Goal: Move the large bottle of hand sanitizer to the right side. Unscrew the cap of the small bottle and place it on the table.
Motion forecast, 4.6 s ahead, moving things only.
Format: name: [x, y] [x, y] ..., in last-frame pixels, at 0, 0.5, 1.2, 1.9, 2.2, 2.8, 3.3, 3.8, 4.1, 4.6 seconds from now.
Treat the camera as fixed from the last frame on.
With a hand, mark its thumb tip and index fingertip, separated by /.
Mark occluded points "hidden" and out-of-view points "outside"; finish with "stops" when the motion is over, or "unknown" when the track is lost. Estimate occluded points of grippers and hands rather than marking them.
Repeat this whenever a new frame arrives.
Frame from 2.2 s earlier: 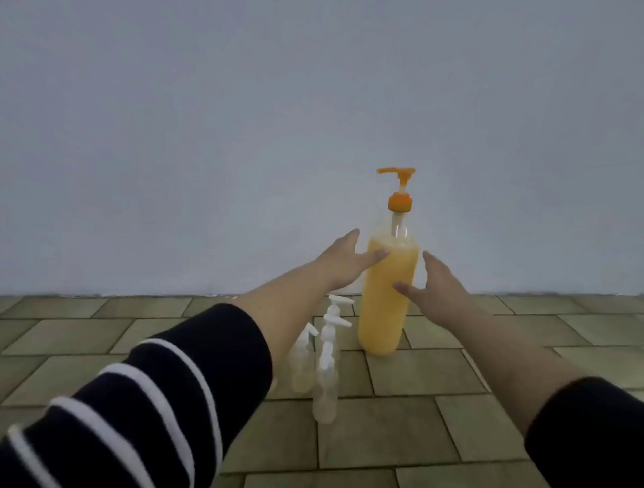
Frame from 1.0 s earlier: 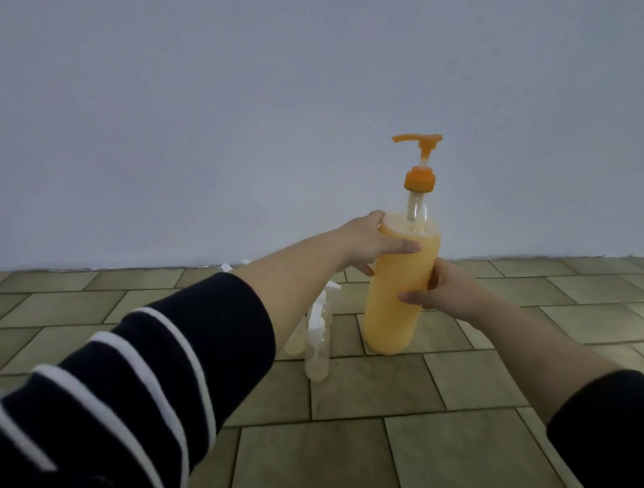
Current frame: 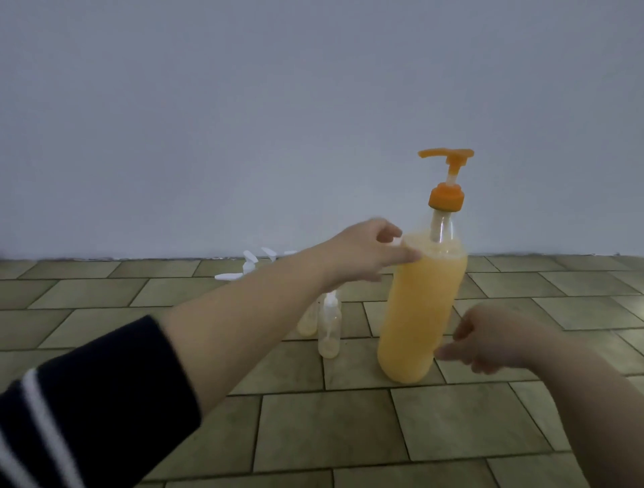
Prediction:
small clear bottle: [329, 333] [326, 334] [334, 355] [347, 359] [347, 358] [349, 359] stops
small clear bottle: [308, 319] [308, 319] [308, 319] [308, 319] [308, 319] [308, 319] [308, 319] [308, 319] [303, 323] [292, 332]
white pump cap with tube: [331, 300] [330, 300] [337, 317] [352, 316] [354, 314] [504, 358] [457, 454] [457, 449] [457, 445] [457, 435]
white pump cap with tube: [308, 282] [308, 282] [308, 282] [308, 282] [308, 282] [308, 282] [308, 282] [308, 282] [301, 288] [285, 301]
left hand: [421, 251]/[402, 233] [274, 319]/[274, 315] [350, 356]/[350, 331] [369, 359]/[365, 336] [371, 358]/[364, 333] [365, 358]/[358, 332] [335, 360]/[323, 323] unknown
right hand: [426, 353]/[447, 346] [316, 304]/[339, 284] [323, 329]/[325, 330] [335, 336]/[359, 267] [340, 334]/[352, 281] [492, 391]/[501, 355] [448, 470]/[455, 441] unknown

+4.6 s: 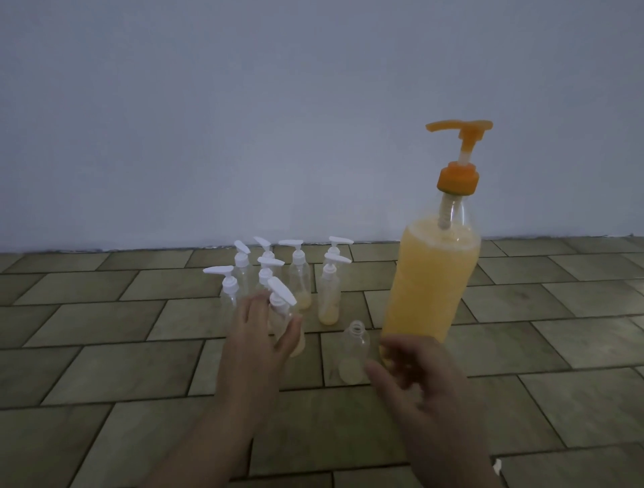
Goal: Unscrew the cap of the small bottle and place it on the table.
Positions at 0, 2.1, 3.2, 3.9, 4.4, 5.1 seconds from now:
small clear bottle: [287, 330] hidden [326, 359] stops
small clear bottle: [329, 299] [329, 299] hidden [280, 315] [283, 355] [287, 355]
white pump cap with tube: [279, 297] hidden outside stops
white pump cap with tube: [330, 267] [330, 267] hidden [289, 266] [448, 231] [444, 412]

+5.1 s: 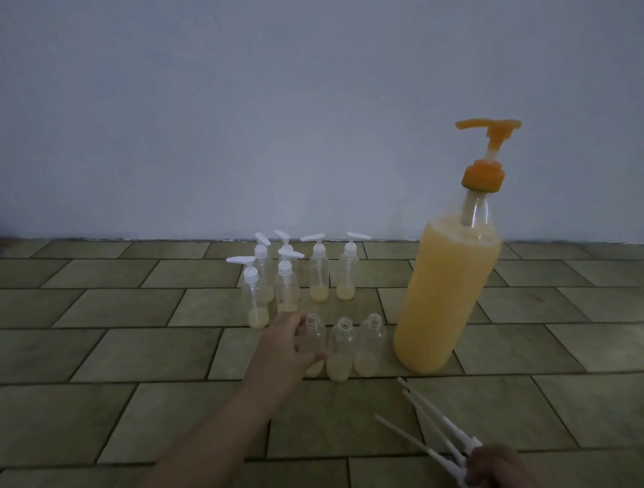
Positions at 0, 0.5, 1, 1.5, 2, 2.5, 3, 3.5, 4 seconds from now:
small clear bottle: [256, 304] [256, 304] [266, 343] [286, 416] [295, 402] [271, 340] [273, 346] stops
white pump cap with tube: [460, 405] [454, 448] hidden hidden hidden hidden hidden hidden hidden
white pump cap with tube: [251, 272] [251, 272] [272, 300] [320, 365] [326, 354] [497, 366] [455, 428] [428, 468] [428, 468]

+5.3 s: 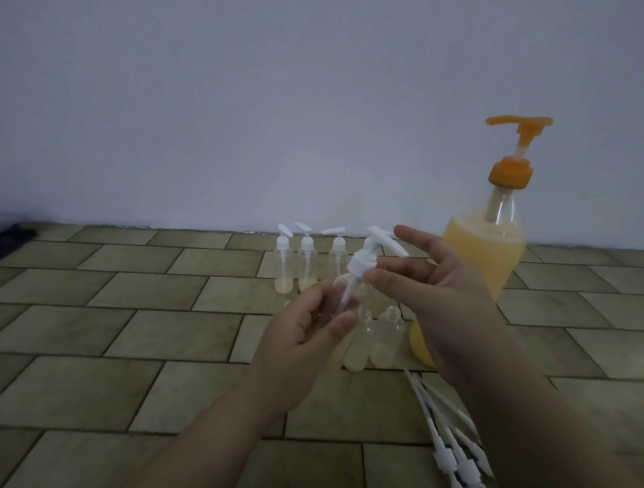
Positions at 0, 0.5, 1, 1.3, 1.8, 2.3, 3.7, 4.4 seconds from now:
small clear bottle: [337, 314] [279, 297] [259, 334] [261, 327] stops
small clear bottle: [284, 272] [284, 272] [284, 272] [284, 272] [284, 272] hidden [350, 299] hidden
white pump cap with tube: [362, 262] [551, 279] [484, 435] [463, 432] [456, 439] stops
white pump cap with tube: [283, 241] [283, 241] [283, 241] [283, 241] [283, 241] hidden [377, 238] hidden
left hand: [358, 316]/[358, 283] [293, 306]/[283, 273] [268, 338]/[256, 313] [269, 336]/[258, 306] unknown
right hand: [366, 278]/[387, 223] [526, 294]/[542, 254] [468, 439]/[501, 423] [451, 426]/[457, 424] unknown

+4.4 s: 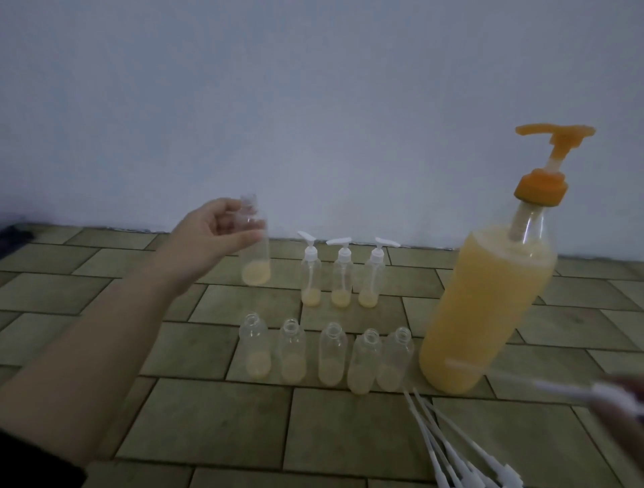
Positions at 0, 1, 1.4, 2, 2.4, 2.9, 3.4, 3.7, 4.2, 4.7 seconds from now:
small clear bottle: [311, 283] [311, 283] [312, 284] [316, 287] [322, 292] [358, 309] [313, 254] [304, 271] [301, 309] [297, 310]
white pump cap with tube: [311, 252] [311, 252] [316, 248] [329, 240] [344, 231] [385, 238] [528, 368] [455, 440] [448, 448] [450, 450]

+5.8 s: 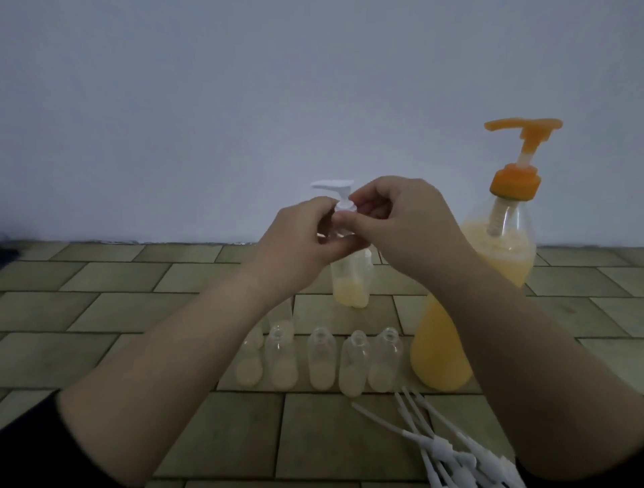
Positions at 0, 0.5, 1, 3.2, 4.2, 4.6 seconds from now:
small clear bottle: [349, 267] [342, 272] [352, 282] hidden [307, 350] [307, 350]
small clear bottle: [360, 289] [360, 289] [360, 289] [361, 284] [358, 315] [366, 304]
white pump cap with tube: [345, 206] [358, 215] [374, 222] [459, 413] [471, 455] [471, 455]
white pump cap with tube: [366, 254] [366, 254] hidden [363, 252] [395, 231] [402, 219]
left hand: [370, 231]/[349, 234] [371, 257]/[365, 240] [384, 269]/[370, 253] [370, 282]/[357, 271] [385, 303]/[389, 273] [390, 289]/[391, 256]
right hand: [331, 213]/[345, 205] [364, 213]/[365, 174] [353, 233]/[403, 161] [453, 410]/[460, 425] [380, 255]/[398, 170] [402, 232]/[445, 143]

